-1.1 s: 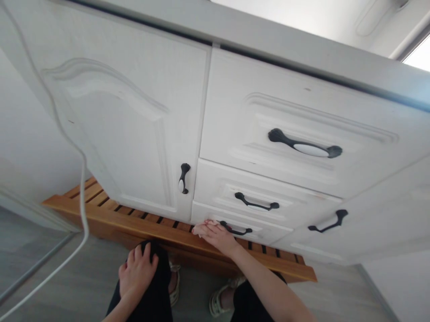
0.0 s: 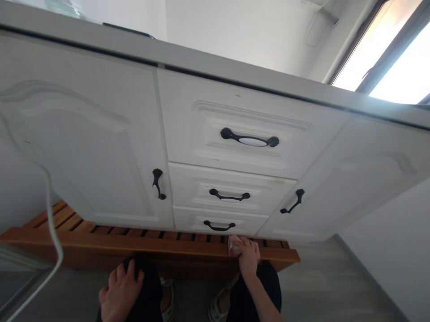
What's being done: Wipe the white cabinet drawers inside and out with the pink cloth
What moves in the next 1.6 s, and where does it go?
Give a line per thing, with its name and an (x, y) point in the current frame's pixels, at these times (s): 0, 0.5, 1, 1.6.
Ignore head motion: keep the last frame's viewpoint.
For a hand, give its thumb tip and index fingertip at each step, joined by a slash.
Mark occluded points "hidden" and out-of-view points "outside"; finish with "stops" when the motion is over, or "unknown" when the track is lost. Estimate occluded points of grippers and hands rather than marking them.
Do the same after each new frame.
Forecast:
pink patterned cloth: (236, 245) (221, 281) (213, 269) (205, 291)
left hand: (138, 268)/(132, 261) (180, 266)/(181, 258) (205, 284)/(207, 264) (201, 271)/(204, 264)
right hand: (239, 246)/(233, 243) (228, 271)/(219, 272) (214, 285)/(215, 266) (221, 271)/(206, 264)

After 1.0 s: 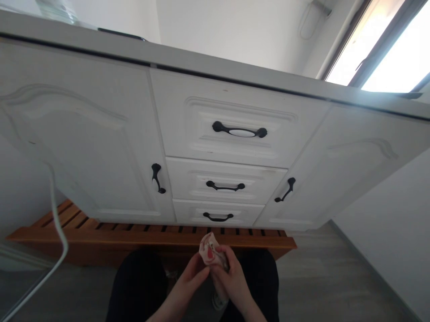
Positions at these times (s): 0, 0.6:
pink patterned cloth: (213, 255) (206, 274)
left hand: (205, 267)/(207, 251) (201, 257)/(205, 252)
right hand: (214, 268)/(215, 252) (219, 255)/(206, 251)

